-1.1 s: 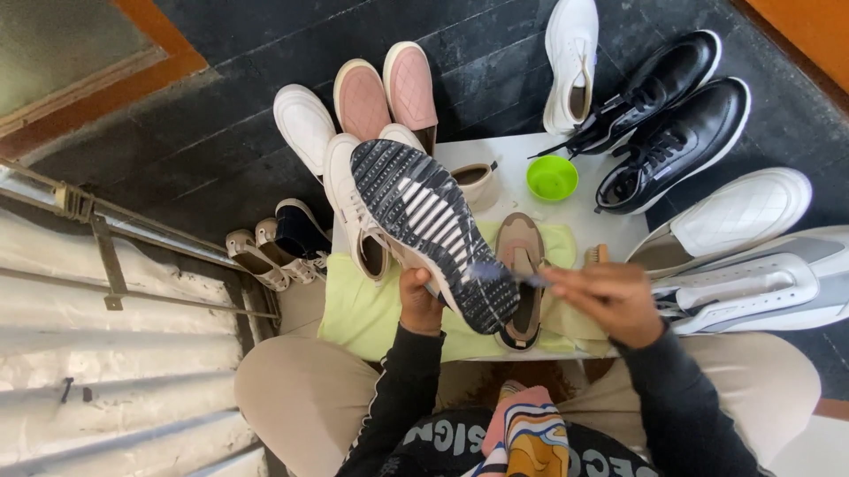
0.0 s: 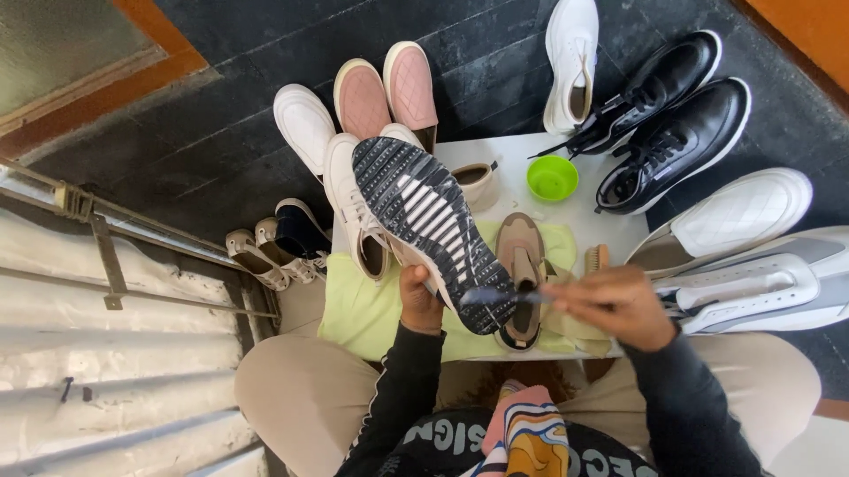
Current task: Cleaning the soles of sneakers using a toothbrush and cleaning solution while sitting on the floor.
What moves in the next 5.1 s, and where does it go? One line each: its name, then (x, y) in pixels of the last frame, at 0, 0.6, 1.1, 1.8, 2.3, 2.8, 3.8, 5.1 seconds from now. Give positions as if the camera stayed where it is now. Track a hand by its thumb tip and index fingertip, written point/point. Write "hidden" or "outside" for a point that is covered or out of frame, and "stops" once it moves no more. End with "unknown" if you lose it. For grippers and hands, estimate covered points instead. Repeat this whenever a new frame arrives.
beige and pink sneaker with black-and-white sole: (430, 232) (412, 226) (396, 220) (421, 221) (451, 243) (472, 248) (487, 247) (502, 230)
blue toothbrush: (517, 297) (517, 308) (548, 258) (513, 284) (521, 279) (540, 240) (547, 228) (568, 223)
left hand: (422, 263)/(422, 217) (401, 259)/(412, 215) (386, 254)/(406, 210) (411, 251)/(431, 213) (442, 265)/(443, 224) (458, 269)/(459, 233) (494, 276)/(486, 244) (511, 291)/(513, 280)
right hand: (561, 309)/(550, 297) (559, 314)/(546, 302) (590, 278)/(582, 266) (547, 303)/(541, 284) (558, 299)/(563, 287) (566, 267)/(561, 261) (581, 257)/(575, 235) (586, 258)/(590, 250)

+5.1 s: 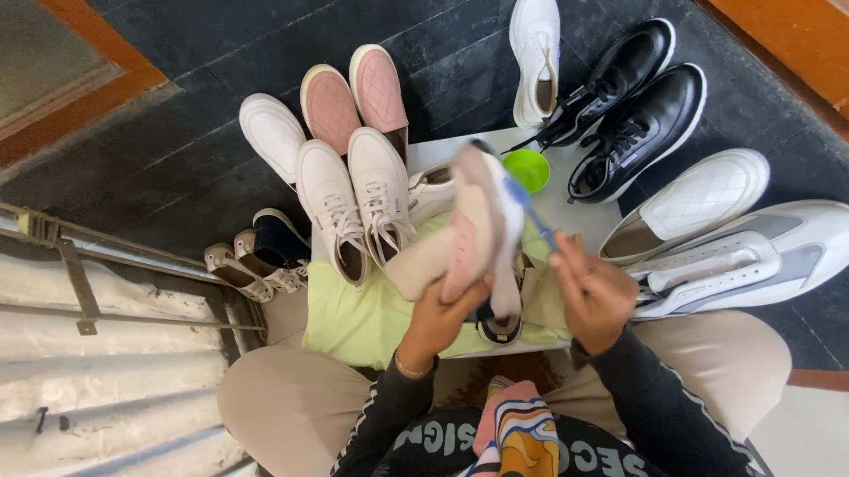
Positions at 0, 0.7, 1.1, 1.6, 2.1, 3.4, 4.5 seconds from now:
beige and pink sneaker with black-and-white sole: (474, 231) (385, 234) (352, 245) (370, 251) (478, 253) (431, 221) (421, 232)
blue toothbrush: (536, 220) (476, 261) (464, 275) (527, 257) (460, 318) (544, 196) (551, 217)
left hand: (486, 290)/(488, 279) (414, 263)/(422, 272) (380, 265)/(380, 256) (342, 264)/(355, 229) (472, 288)/(485, 275) (412, 252)/(423, 229) (398, 308)/(405, 230)
right hand: (556, 253)/(558, 246) (503, 285)/(496, 264) (499, 295)/(488, 278) (545, 287)/(547, 273) (499, 332)/(485, 311) (561, 226)/(555, 204) (542, 288)/(537, 272)

